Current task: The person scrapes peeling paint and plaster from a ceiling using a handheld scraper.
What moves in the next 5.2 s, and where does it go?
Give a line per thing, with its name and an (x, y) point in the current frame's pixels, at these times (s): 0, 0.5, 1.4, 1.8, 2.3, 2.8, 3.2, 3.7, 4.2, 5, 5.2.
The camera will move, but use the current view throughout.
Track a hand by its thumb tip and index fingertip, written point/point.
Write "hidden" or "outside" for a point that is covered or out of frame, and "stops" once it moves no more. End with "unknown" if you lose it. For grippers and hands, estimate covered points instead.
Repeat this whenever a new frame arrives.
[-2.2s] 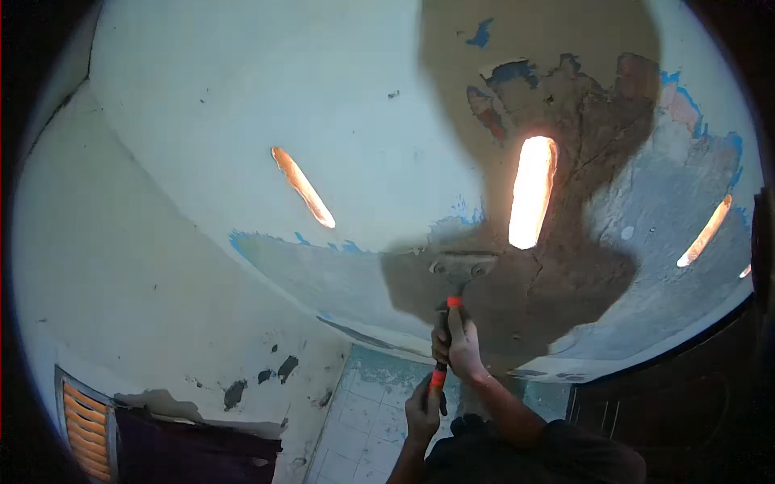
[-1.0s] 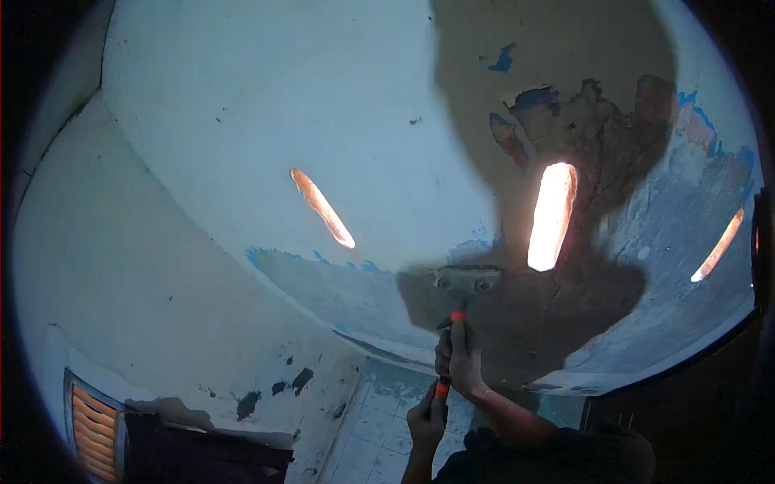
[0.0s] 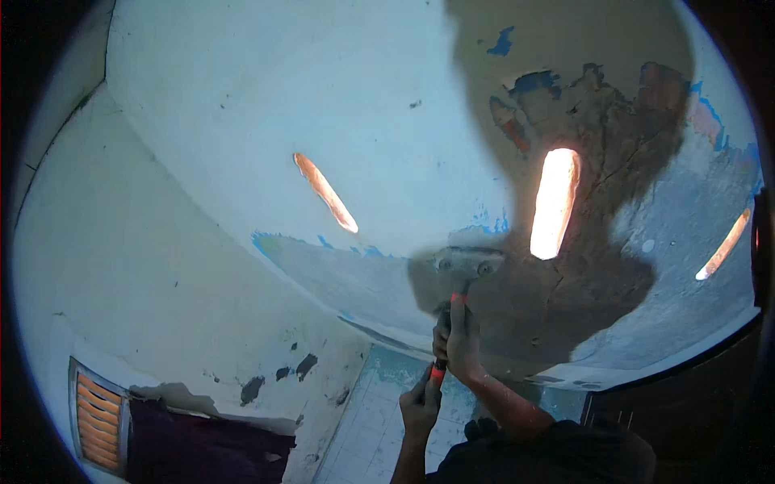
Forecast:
metal scraper with black and orange handle: (457, 302) (459, 270) (461, 297) (458, 296) (466, 281) (476, 302) (483, 285) (490, 275) (467, 278) (471, 298) (487, 221)
left hand: (432, 378)/(429, 365) (435, 362)/(429, 346) (428, 378)/(442, 380) (428, 376)/(441, 384) (432, 365)/(446, 376) (433, 375)/(449, 379) (441, 364)/(455, 378) (454, 359)/(463, 378) (446, 357)/(466, 360) (456, 378)/(463, 374) (462, 340)/(470, 326)
right hand: (459, 297)/(438, 316) (464, 269)/(453, 298) (467, 287)/(457, 315) (459, 283)/(451, 313) (475, 269)/(466, 303) (486, 285)/(474, 318) (496, 269)/(483, 306) (506, 250)/(491, 289) (481, 261)/(466, 291) (467, 314)/(452, 308) (491, 260)/(464, 239)

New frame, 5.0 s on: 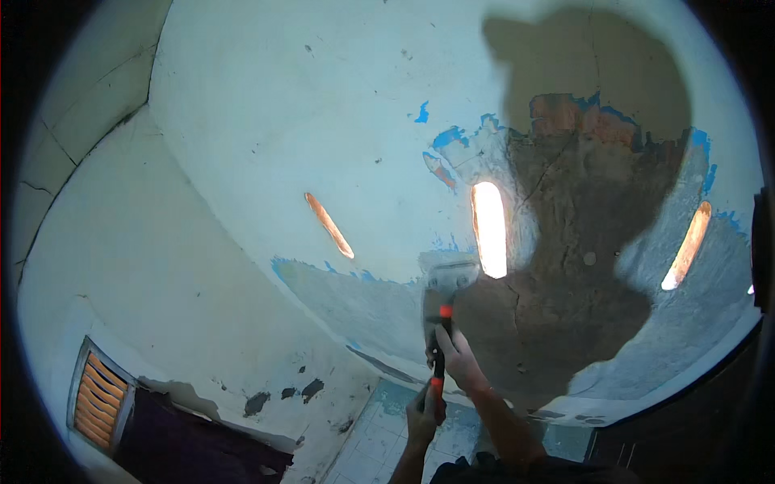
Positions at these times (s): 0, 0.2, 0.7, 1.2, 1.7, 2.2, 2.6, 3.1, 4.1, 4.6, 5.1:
metal scraper with black and orange handle: (446, 317) (445, 248) (429, 206) (448, 307) (452, 306) (450, 319) (444, 307) (442, 306) (447, 314) (443, 323) (451, 325)
left hand: (431, 388)/(440, 387) (427, 346)/(439, 338) (438, 324)/(455, 325) (430, 389)/(453, 387) (425, 387)/(436, 378) (418, 390)/(436, 392) (406, 378)/(421, 377) (403, 377)/(420, 380) (411, 387)/(433, 381) (426, 394)/(443, 391) (425, 387)/(441, 387)
right hand: (438, 329)/(427, 324) (439, 274)/(421, 259) (428, 220)/(412, 225) (445, 308)/(434, 323) (446, 305)/(437, 330) (447, 311)/(435, 336) (438, 302)/(426, 327) (439, 297)/(427, 327) (444, 304)/(433, 332) (438, 305)/(430, 334) (445, 317)/(434, 339)

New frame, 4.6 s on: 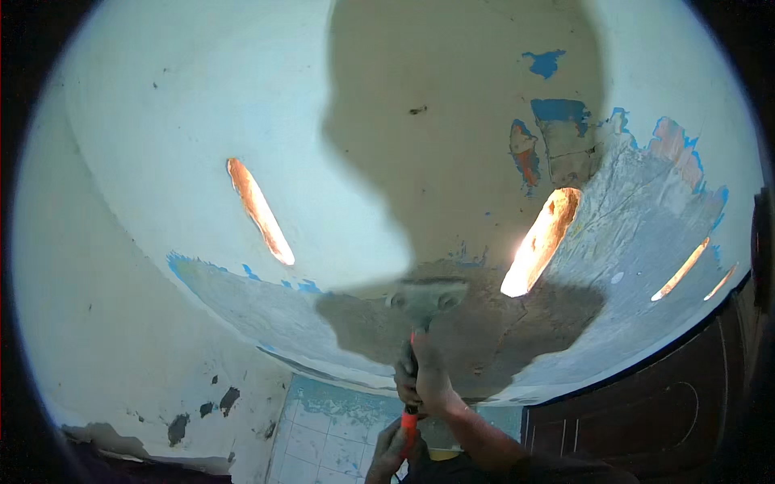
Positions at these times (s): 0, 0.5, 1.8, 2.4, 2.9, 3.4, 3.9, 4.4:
metal scraper with black and orange handle: (415, 342) (427, 344) (426, 327) (435, 331) (438, 343) (430, 339) (446, 317) (424, 337)
left hand: (404, 426)/(415, 414) (404, 421)/(414, 411) (402, 421)/(404, 402) (416, 422)/(415, 401) (426, 422)/(426, 405) (423, 422)/(421, 402) (431, 418)/(425, 396) (416, 420)/(418, 402)
right hand: (424, 328)/(412, 364) (434, 342)/(417, 369) (432, 328)/(415, 355) (453, 329)/(430, 359) (453, 329)/(436, 363) (452, 328)/(431, 362) (466, 316)/(447, 355) (440, 327)/(427, 360)

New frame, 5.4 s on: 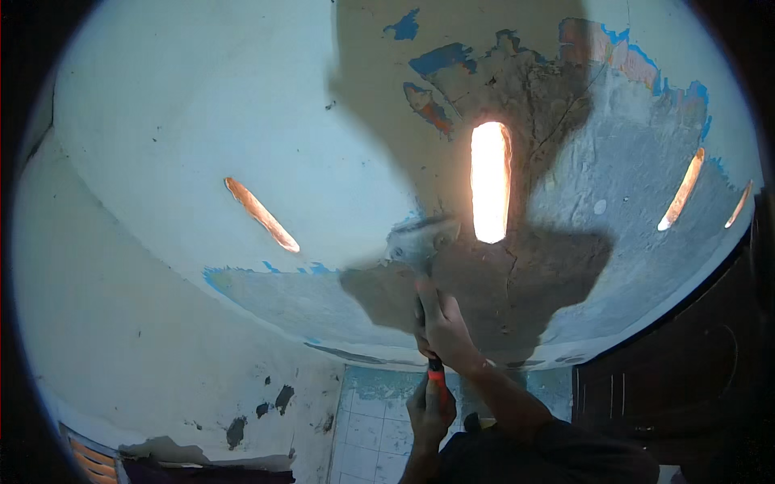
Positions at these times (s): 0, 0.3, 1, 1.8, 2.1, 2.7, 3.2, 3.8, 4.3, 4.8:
metal scraper with black and orange handle: (421, 290) (419, 278) (418, 295) (441, 310) (458, 314) (458, 317) (459, 305) stops
left hand: (432, 378)/(445, 372) (427, 376)/(442, 380) (437, 387)/(446, 389) (443, 383)/(455, 391) (456, 385)/(468, 394) (456, 388)/(466, 395) (458, 377)/(467, 385) stops
right hand: (423, 275)/(420, 310) (417, 270)/(411, 301) (412, 288)/(406, 310) (438, 304)/(427, 315) (460, 310)/(447, 317) (456, 310)/(446, 323) (457, 295)/(443, 308) (457, 305)/(450, 327) (453, 306)/(442, 320) (451, 304)/(438, 320)

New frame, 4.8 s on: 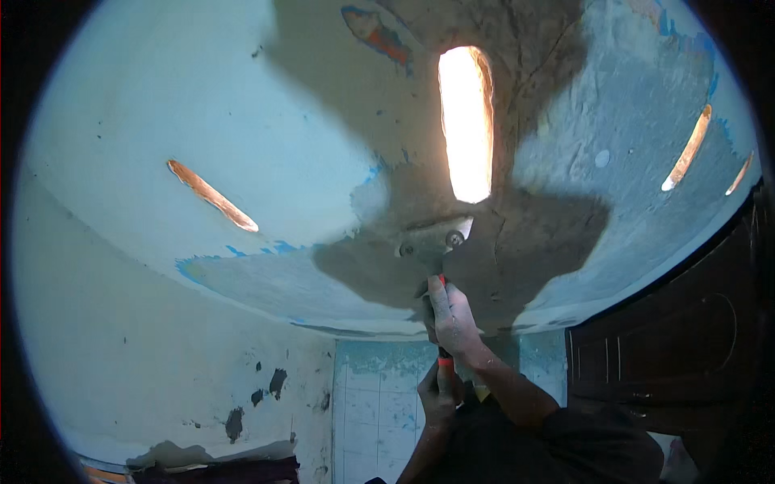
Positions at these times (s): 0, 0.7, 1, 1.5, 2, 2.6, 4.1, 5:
metal scraper with black and orange handle: (438, 286) (428, 290) (420, 256) (401, 275) (389, 255) (389, 264) (407, 217) (392, 243)
left hand: (444, 365)/(456, 371) (435, 366)/(448, 372) (426, 362)/(429, 344) (402, 378)/(394, 356) (393, 367)/(385, 346) (394, 365)/(385, 345) (399, 351)/(389, 325) (402, 350)/(393, 328)
right hand: (432, 281)/(420, 299) (423, 281)/(414, 300) (414, 254)/(406, 269) (378, 266)/(383, 288) (362, 242)/(364, 264) (373, 272)/(375, 296) (394, 207)/(389, 243) (372, 243)/(376, 274)

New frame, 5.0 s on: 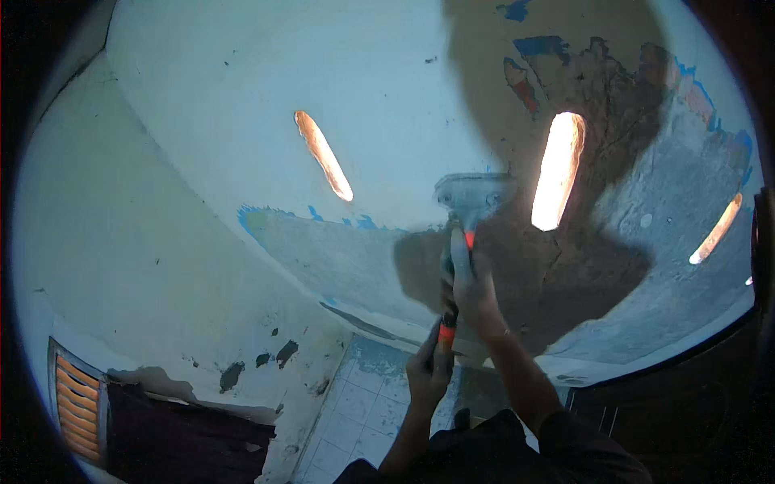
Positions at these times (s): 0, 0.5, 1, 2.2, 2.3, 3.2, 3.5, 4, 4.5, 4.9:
metal scraper with black and orange handle: (466, 246) (432, 280) (424, 294) (410, 282) (409, 253) (412, 232) (447, 256) (463, 255) (498, 262) (514, 272)
left hand: (443, 343)/(439, 323) (415, 343)/(412, 331) (416, 354)/(418, 344) (397, 341)/(397, 332) (391, 327)/(390, 316) (387, 313)/(387, 302) (422, 346)/(417, 331) (445, 344)/(450, 337) (463, 350)/(468, 344) (521, 277)/(530, 268)
right hand: (454, 239)/(449, 266) (420, 273)/(419, 291) (411, 288)/(413, 303) (398, 274)/(399, 290) (391, 249)/(393, 269) (394, 225)/(395, 247) (443, 239)/(429, 257) (451, 312)/(443, 314) (486, 333)/(481, 332) (516, 356)/(508, 351)

